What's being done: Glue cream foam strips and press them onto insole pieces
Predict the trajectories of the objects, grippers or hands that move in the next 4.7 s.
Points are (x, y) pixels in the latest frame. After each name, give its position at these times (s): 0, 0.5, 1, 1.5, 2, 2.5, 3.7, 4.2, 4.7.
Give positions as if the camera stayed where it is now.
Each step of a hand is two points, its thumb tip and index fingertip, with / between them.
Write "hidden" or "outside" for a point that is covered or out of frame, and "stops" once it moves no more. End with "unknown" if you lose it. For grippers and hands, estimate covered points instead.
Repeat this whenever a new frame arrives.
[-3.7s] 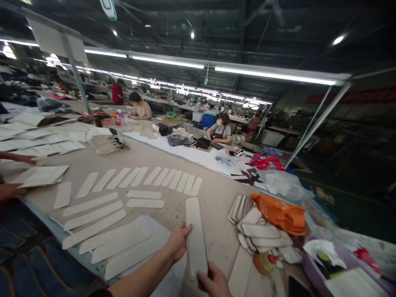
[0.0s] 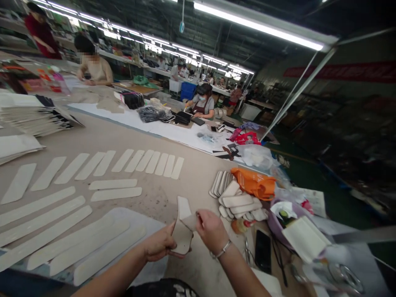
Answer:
beige insole piece: (183, 229) (189, 240) (188, 235) (186, 236) (183, 225) (179, 226) (187, 234) (180, 234) (183, 234)
cream foam strip: (186, 214) (197, 214) (190, 230) (188, 232) (183, 223) (180, 227) (187, 235) (180, 234) (183, 233)
left hand: (175, 253)/(188, 228) (179, 268)/(195, 239) (183, 261)/(194, 234) (182, 238)/(192, 231) (185, 227)/(186, 217) (178, 230)/(177, 221) (194, 242)/(192, 230) (184, 233)/(184, 228) (177, 235)/(175, 229)
right hand: (200, 219)/(196, 217) (207, 226)/(200, 211) (186, 264)/(178, 248) (181, 268)/(173, 259) (189, 247)/(193, 240) (202, 238)/(203, 237) (200, 240)/(201, 249) (200, 251)/(201, 245) (207, 242)/(208, 229)

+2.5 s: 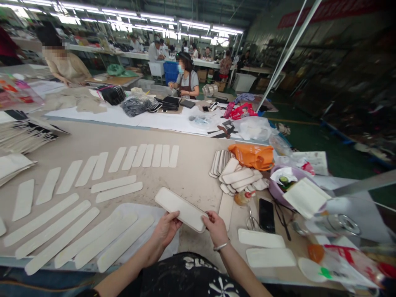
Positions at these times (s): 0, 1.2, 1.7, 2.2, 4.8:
beige insole piece: (181, 210) (188, 215) (182, 216) (186, 215) (235, 177)
cream foam strip: (181, 210) (188, 215) (182, 216) (187, 214) (235, 177)
left hand: (179, 213)/(177, 205) (193, 221)/(192, 211) (185, 215)/(185, 210) (180, 218)/(178, 212) (104, 282)/(107, 282)
right hand: (202, 216)/(204, 215) (201, 218)/(203, 225) (202, 227)/(202, 222) (210, 217)/(210, 206) unknown

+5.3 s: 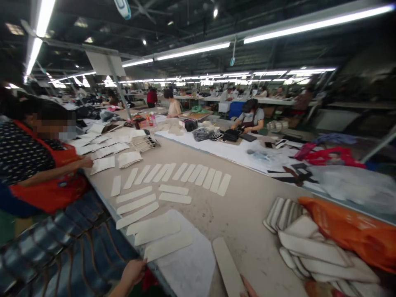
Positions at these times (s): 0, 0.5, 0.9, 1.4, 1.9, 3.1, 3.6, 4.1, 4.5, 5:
beige insole piece: hidden (224, 262) (230, 264) (234, 260) stops
cream foam strip: (174, 243) (179, 242) (184, 242) (215, 233) (218, 245) (229, 263) stops

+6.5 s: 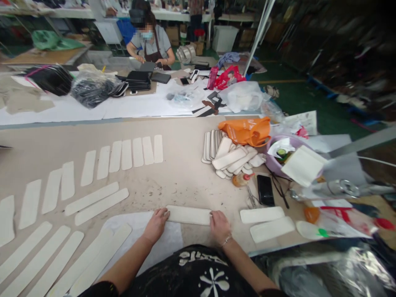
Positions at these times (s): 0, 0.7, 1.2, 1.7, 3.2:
right hand: (211, 219)/(208, 215) (203, 229)/(204, 211) (210, 221)/(208, 218) (210, 219)/(209, 218) (205, 227)/(207, 209)

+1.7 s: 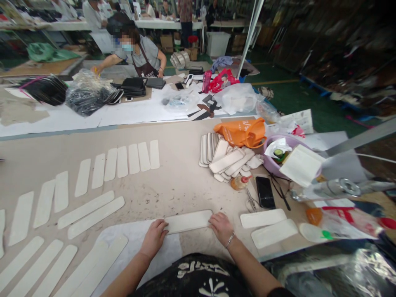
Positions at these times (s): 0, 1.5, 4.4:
cream foam strip: (189, 221) (188, 221) (217, 152)
right hand: (210, 225)/(209, 224) (204, 234)/(206, 215) (222, 225)/(217, 223)

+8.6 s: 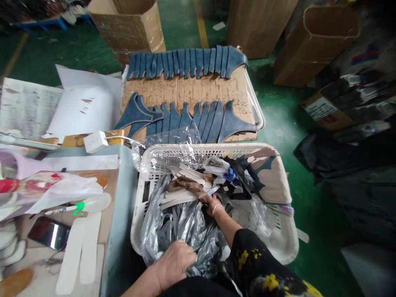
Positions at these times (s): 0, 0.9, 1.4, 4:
crumpled grey plastic bag: (183, 231) (170, 269) hidden hidden
left hand: (202, 277)/(190, 267) (171, 283)/(177, 281) unknown

